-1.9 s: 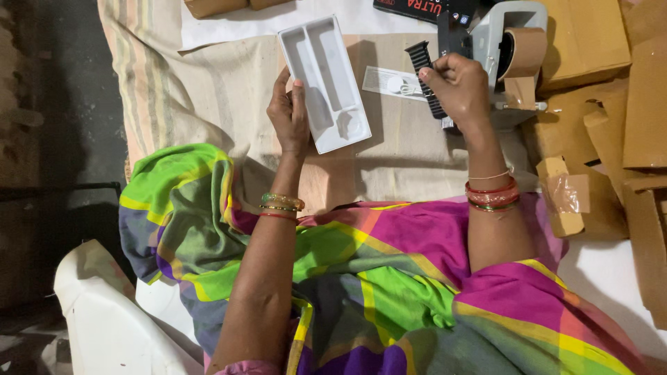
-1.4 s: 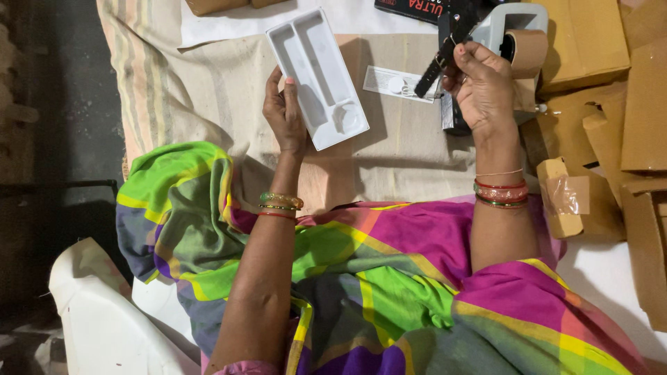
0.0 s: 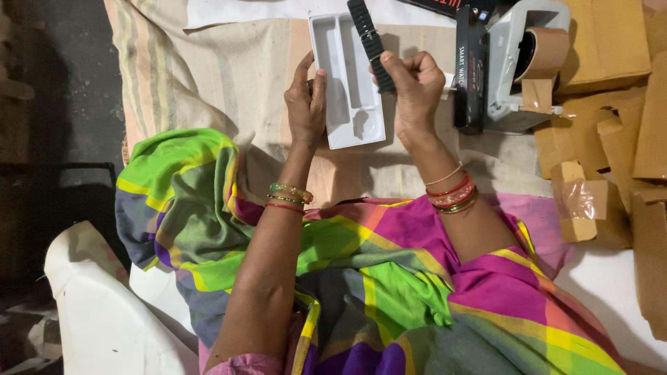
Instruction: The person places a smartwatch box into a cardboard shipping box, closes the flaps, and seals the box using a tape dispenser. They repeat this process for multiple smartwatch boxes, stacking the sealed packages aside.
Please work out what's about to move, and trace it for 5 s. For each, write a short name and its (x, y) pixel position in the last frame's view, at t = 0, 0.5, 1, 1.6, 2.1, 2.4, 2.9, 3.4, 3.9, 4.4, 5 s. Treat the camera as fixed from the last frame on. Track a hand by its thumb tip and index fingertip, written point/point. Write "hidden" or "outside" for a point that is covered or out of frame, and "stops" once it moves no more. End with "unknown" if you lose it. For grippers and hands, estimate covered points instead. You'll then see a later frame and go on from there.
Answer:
white plastic watch tray: (347, 80) (344, 78) (338, 74) (337, 75) (334, 73) (340, 76) (349, 88) (347, 86) stops
black watch straps: (371, 44) (332, 72) (327, 71) (328, 71) (326, 68) (329, 63) (337, 69) (347, 53) (330, 58) (331, 68) (335, 70)
right hand: (385, 57)/(397, 63) (337, 92)/(343, 74) (333, 103)/(333, 77) (338, 102)/(341, 73) (340, 111)/(338, 88) (339, 100)/(341, 71) (337, 110)/(334, 51) (368, 59)/(362, 42) (343, 83)/(344, 76) (376, 55)/(379, 48) (347, 90)/(343, 82)

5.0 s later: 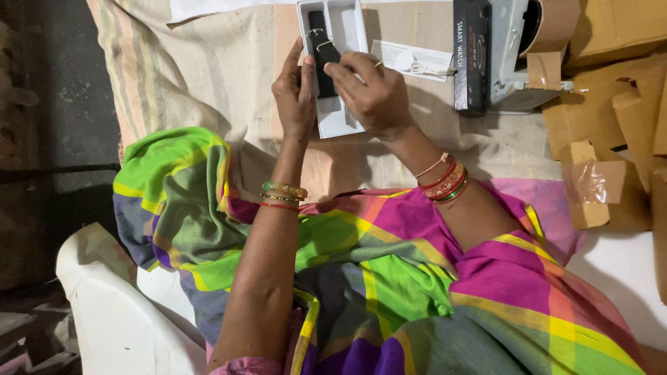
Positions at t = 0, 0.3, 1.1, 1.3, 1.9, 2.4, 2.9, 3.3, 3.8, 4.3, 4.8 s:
white plastic watch tray: (336, 68) (335, 66) (333, 66) (337, 67) (313, 58) (300, 61) (327, 66) (331, 66) stops
black watch straps: (323, 54) (318, 51) (317, 51) (322, 53) (295, 45) (281, 51) (310, 55) (315, 54) stops
white charging cable: (415, 64) (415, 64) (424, 45) (399, 26) (335, 38) (323, 38) (346, 56) (351, 59) stops
smartwatch body: hidden hidden hidden hidden hidden hidden (426, 22) (445, 22) (430, 33) (462, 51) (459, 56)
left hand: (309, 58)/(300, 37) (308, 59)/(301, 39) (303, 57)/(295, 38) (306, 59)/(300, 39) (283, 58)/(273, 38) (267, 62)/(262, 42) (297, 58)/(292, 39) (301, 58)/(296, 38) stops
right hand: (336, 76)/(332, 67) (330, 88)/(317, 75) (427, 66)/(435, 56) (395, 52)/(404, 49) (419, 33)/(423, 30) (368, 104)/(356, 67) (452, 3)/(419, 5) outside outside/(426, 5) outside/(456, 27) outside

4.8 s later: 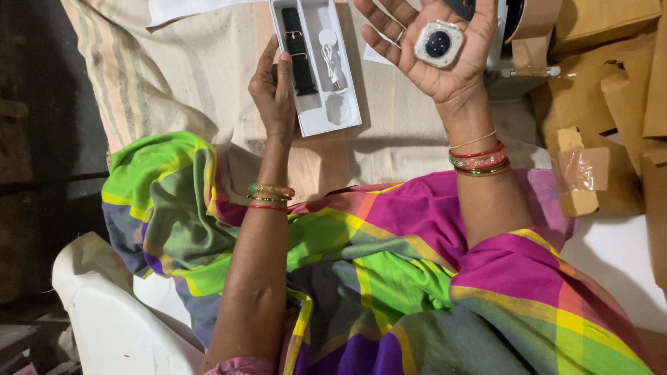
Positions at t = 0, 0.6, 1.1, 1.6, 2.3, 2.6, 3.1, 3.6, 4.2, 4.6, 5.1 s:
smartwatch body: (439, 44) (423, 40) (367, 78) (343, 101) (344, 99) (343, 98) (349, 100) (352, 104) stops
white paper leaflet: (377, 53) (377, 53) (377, 53) (377, 53) (394, 51) (396, 50) (373, 42) (324, 57) (323, 58) (327, 58) (329, 58)
black smartwatch box lid: (452, 31) (452, 31) (452, 31) (452, 31) (452, 31) (452, 31) (452, 31) (452, 31) (471, 40) (395, 46) (360, 49)
left hand: (286, 56)/(276, 36) (283, 55)/(274, 35) (283, 54)/(274, 33) (283, 52)/(273, 31) (285, 51)/(272, 31) (284, 52)/(271, 31) (292, 52)/(280, 32) (296, 52)/(285, 30) stops
right hand: outside outside/(392, 15) (369, 87)/(365, 61) (341, 96)/(342, 81) (398, 62)/(409, 24) (404, 70)/(418, 31) (379, 44)/(383, 37) (381, 32)/(391, 12) (467, 36)/(483, 29) (385, 73)/(408, 33) (359, 73)/(395, 17)

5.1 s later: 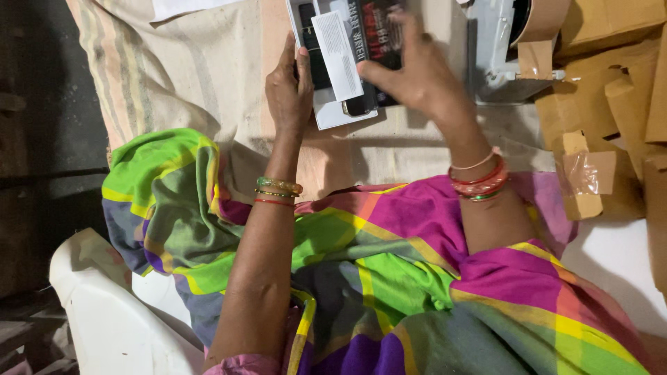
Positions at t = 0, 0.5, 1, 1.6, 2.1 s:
white plastic watch tray: (331, 58) (326, 89) hidden hidden hidden
black smartwatch box lid: (377, 48) (340, 52) (346, 55) (388, 43) (477, 17)
left hand: (304, 51)/(291, 31) (300, 49)/(291, 30) (312, 56)/(291, 35) (321, 54)/(293, 31) (351, 55)/(321, 33)
right hand: (364, 71)/(401, 17) (321, 107)/(354, 48) (332, 133)/(336, 57) (356, 54)/(369, 34) (380, 40)/(390, 20)

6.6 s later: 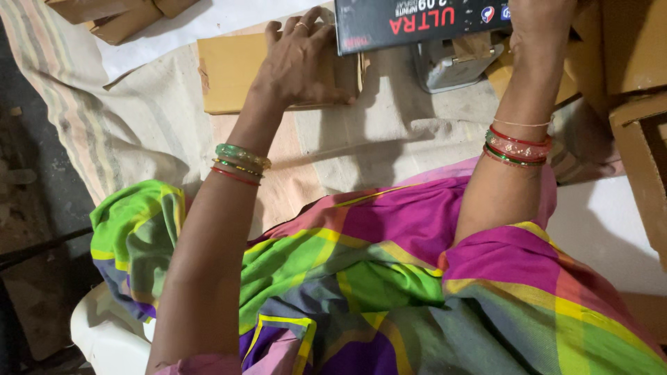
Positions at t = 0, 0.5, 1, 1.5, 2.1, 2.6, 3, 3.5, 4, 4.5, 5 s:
black smartwatch box lid: hidden hidden hidden (386, 54) outside outside (292, 3) (302, 20) (312, 16) (298, 40) (313, 11)
small brown cardboard shipping box: (279, 73) (276, 70) (273, 68) (265, 71) (312, 59) (313, 40) (303, 65) (304, 73) (308, 75) (303, 84) (316, 68)
left hand: (349, 108)/(333, 25) (354, 109)/(331, 10) (358, 111)/(326, 3) (341, 128)/(329, 7) (376, 70)/outside (378, 20)/outside outside outside outside outside outside

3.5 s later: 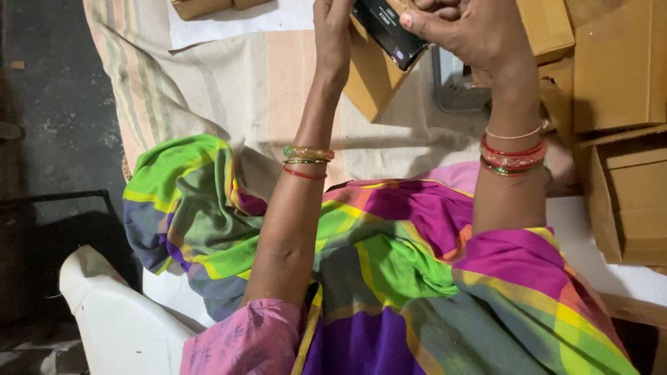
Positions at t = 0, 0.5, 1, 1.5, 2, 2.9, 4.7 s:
black smartwatch box lid: (389, 31) (397, 30) (384, 44) (399, 27) (403, 28) (424, 45) hidden
small brown cardboard shipping box: (377, 71) (380, 73) (377, 78) (387, 69) (390, 66) (416, 68) (416, 63)
left hand: outside/(354, 6) outside/(356, 9) outside/(357, 10) outside/(367, 11) outside/(380, 10) (390, 25)/(404, 20) (394, 17)/(397, 13)
right hand: (408, 17)/(421, 19) (433, 7)/(431, 10) (439, 27)/(428, 17) (450, 10)/(465, 3) (449, 6)/(452, 4) outside/(490, 16) (455, 36)/(475, 28)

